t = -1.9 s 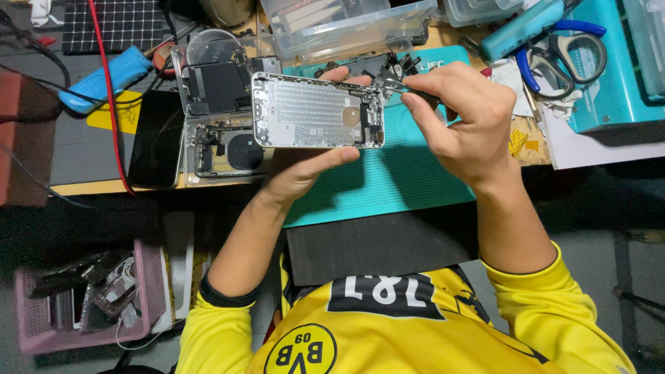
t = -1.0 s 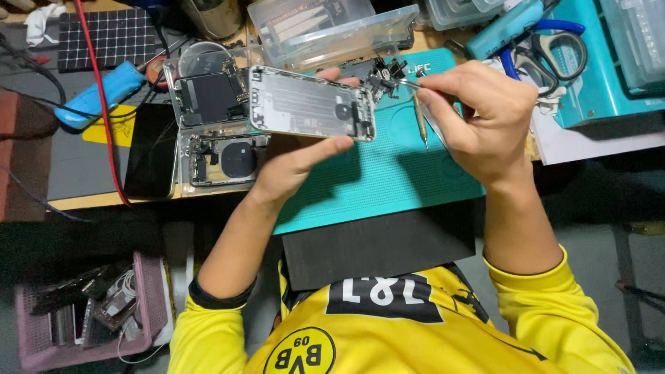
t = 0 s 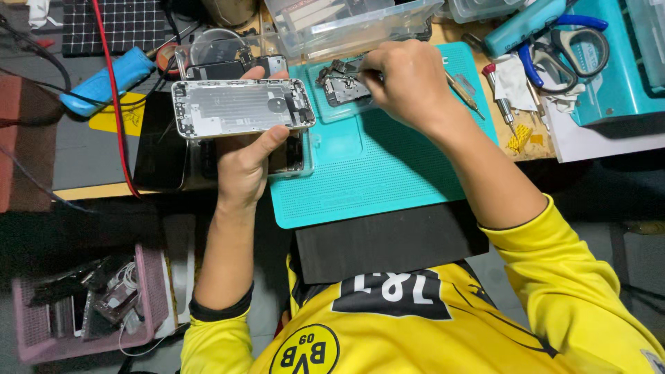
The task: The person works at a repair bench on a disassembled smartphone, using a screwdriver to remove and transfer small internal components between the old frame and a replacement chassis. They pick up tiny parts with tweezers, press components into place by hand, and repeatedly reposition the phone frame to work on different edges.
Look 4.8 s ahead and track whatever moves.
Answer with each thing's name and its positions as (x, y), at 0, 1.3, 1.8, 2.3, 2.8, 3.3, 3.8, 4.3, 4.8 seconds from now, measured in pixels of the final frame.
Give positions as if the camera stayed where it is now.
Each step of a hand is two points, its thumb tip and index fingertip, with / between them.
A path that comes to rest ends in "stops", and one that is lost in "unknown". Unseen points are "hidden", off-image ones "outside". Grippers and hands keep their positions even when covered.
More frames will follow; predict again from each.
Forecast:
silver phone back housing: (243, 108) (383, 163) (375, 125) (366, 79) (358, 82) (339, 82) (266, 84) (295, 101) (304, 109)
metal tweezers: (364, 74) (443, 74) (440, 56) (441, 82) (381, 111) (395, 103) (352, 75) (382, 88) (373, 133)
left hand: (289, 131)/(259, 70) (321, 88)/(399, 103) (362, 115)/(394, 105) (357, 105)/(372, 76) (356, 109)/(364, 88) (336, 105)/(348, 82) (277, 108)/(275, 64) (266, 79)/(309, 67) (255, 70)/(330, 72)
right hand: (366, 75)/(365, 69) (401, 92)/(390, 93) (404, 62)/(396, 62) (403, 87)/(404, 71) (381, 109)/(377, 98) (385, 99)/(388, 93) (351, 88)/(345, 83) (386, 102)/(387, 92) (375, 144)/(378, 131)

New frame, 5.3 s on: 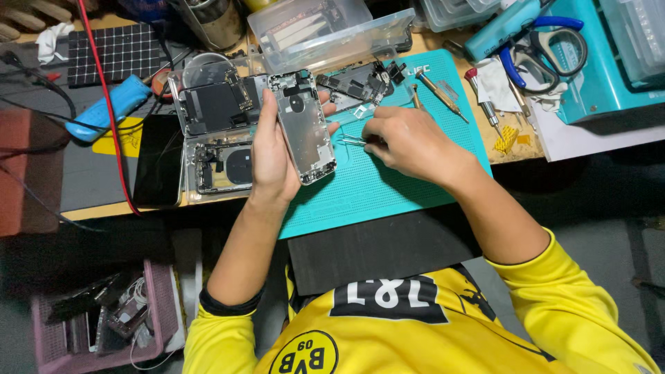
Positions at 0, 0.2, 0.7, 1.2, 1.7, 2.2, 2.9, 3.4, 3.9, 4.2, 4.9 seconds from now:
silver phone back housing: (302, 127) (308, 125) (330, 103) (359, 134) (332, 105) (330, 108) (328, 108) (343, 116) stops
metal tweezers: (364, 142) (365, 142) (383, 146) (383, 146) (383, 146) (383, 146) (383, 146) hidden hidden hidden hidden
brass precision screwdriver: (416, 98) (416, 98) (416, 98) (416, 98) (416, 98) (426, 94) (377, 123) (347, 141) (346, 148) stops
left hand: (262, 93)/(312, 86) (270, 96)/(312, 92) (318, 128)/(284, 74) (331, 108)/(384, 117) (298, 83)/(352, 82) (298, 88)/(347, 83) (293, 88)/(344, 79) (305, 91)/(350, 89) (311, 95)/(351, 93) stops
right hand: (368, 150)/(370, 139) (370, 148)/(374, 140) (388, 95)/(374, 76) (399, 80)/(381, 76) (416, 115)/(427, 99) (419, 105)/(436, 96) (387, 129)/(375, 121) (353, 149)/(350, 133) (355, 157)/(349, 144) (355, 158)/(348, 143) (350, 154)/(345, 140)

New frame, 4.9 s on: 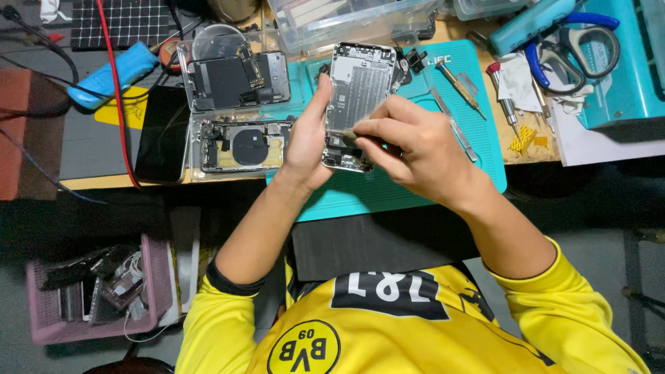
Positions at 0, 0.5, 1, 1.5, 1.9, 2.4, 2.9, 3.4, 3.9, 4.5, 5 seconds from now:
silver phone back housing: (359, 105) (361, 111) (357, 114) (350, 112) (352, 112) (354, 106) (373, 89) (368, 87) (367, 65) (368, 53) (368, 52)
brass precision screwdriver: (357, 135) (365, 144) (374, 146) (368, 144) (372, 142) (378, 136) (387, 122) (386, 118) (388, 100) (390, 85) (389, 86)
left hand: (321, 78)/(362, 79) (324, 86)/(370, 88) (324, 91)/(370, 97) (318, 89)/(362, 93) (320, 89)/(360, 92) (320, 80)/(360, 79) (343, 61)/(385, 67) (336, 59)/(378, 58) (333, 33)/(380, 41) (332, 20)/(378, 24) (332, 17)/(376, 18)
right hand: (361, 143)/(358, 128) (361, 148)/(363, 136) (361, 152)/(361, 139) (356, 151)/(354, 138) (357, 145)/(353, 133) (362, 144)/(360, 133) (378, 128)/(377, 118) (374, 122)/(372, 110) (376, 98)/(370, 96) (373, 91)/(371, 77) (373, 90)/(369, 78)

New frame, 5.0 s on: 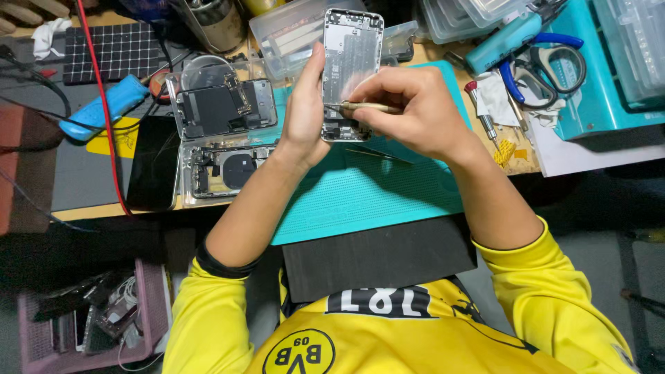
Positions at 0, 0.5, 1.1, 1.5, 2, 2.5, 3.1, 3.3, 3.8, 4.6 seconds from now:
silver phone back housing: (351, 76) (346, 75) (343, 76) (343, 76) (338, 74) (275, 73) (275, 70) (276, 69) (276, 71) (338, 78)
brass precision screwdriver: (372, 107) (373, 109) (372, 108) (368, 108) (375, 110) (422, 71) (430, 50) (392, 57) (347, 64) (421, 66)
left hand: (315, 45)/(357, 44) (310, 49)/(368, 54) (313, 46)/(368, 54) (310, 47)/(369, 53) (302, 48)/(358, 46) (234, 60)/(288, 38) (233, 52)/(289, 30) (235, 51)/(290, 30) (235, 53)/(286, 33) (304, 45)/(360, 45)
right hand: (357, 112)/(352, 100) (357, 112)/(352, 108) (355, 110)/(348, 104) (353, 113)/(348, 103) (364, 115)/(364, 107) (414, 71)/(416, 68) (413, 59)/(417, 47) (375, 67)/(379, 62) (338, 65)/(343, 51) (420, 68)/(422, 56)

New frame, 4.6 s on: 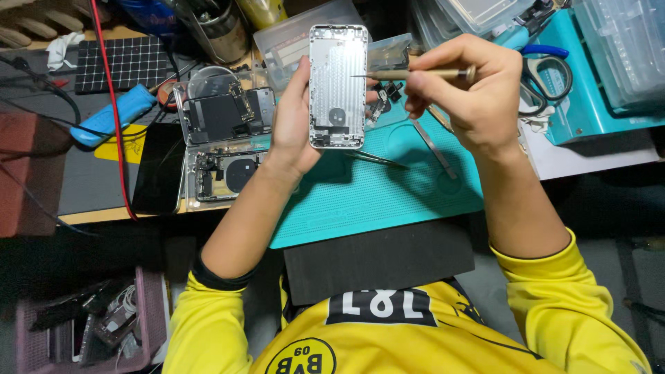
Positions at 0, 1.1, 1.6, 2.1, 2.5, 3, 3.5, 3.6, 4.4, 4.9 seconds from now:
brass precision screwdriver: (416, 75) (348, 134) (346, 137) (346, 139) (348, 135) (352, 139) (351, 139) (352, 139) (353, 138) (356, 135)
left hand: (305, 56)/(358, 56) (305, 63)/(355, 65) (304, 63)/(355, 65) (304, 62)/(357, 63) (304, 60)/(364, 64) (295, 62)/(358, 67) (292, 61)/(356, 64) (292, 63)/(353, 65) (292, 66)/(351, 63) (300, 62)/(356, 61)
right hand: (414, 76)/(417, 66) (351, 143)/(354, 130) (348, 143)/(351, 131) (346, 145)/(349, 132) (346, 142)/(347, 133) (346, 146)/(344, 134) (344, 147)/(338, 132) (344, 147)/(340, 132) (344, 144)/(342, 132) (348, 145)/(347, 131)

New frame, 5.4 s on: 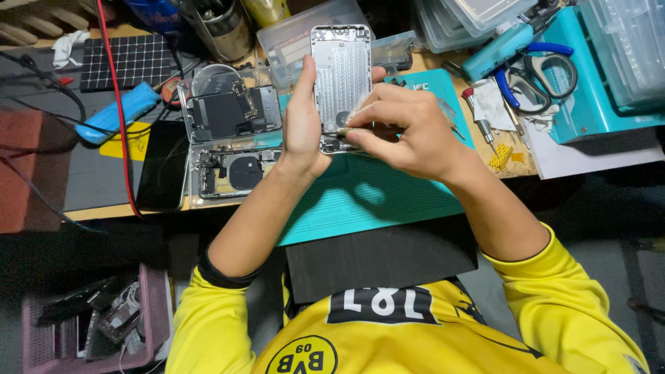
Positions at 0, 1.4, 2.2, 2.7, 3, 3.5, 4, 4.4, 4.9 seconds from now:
silver phone back housing: (342, 88) (337, 89) (267, 103) (252, 108) (255, 99) (270, 93) (294, 91) (311, 88) (310, 86)
brass precision screwdriver: (364, 131) (369, 133) (374, 112) (373, 86) (362, 72) (359, 64) (380, 71) (404, 91) (385, 112)
left hand: (304, 58)/(362, 55) (296, 60)/(356, 54) (224, 85)/(274, 64) (206, 92)/(254, 68) (210, 82)/(260, 57) (225, 72)/(279, 50) (248, 65)/(314, 53) (266, 60)/(330, 46) (262, 60)/(325, 41)
right hand: (353, 137)/(353, 127) (355, 144)/(351, 130) (378, 107)/(358, 110) (360, 98)/(350, 88) (349, 84)/(352, 83) (352, 74)/(352, 72) (373, 79)/(374, 85) (385, 96)/(383, 97) (378, 121)/(396, 78)

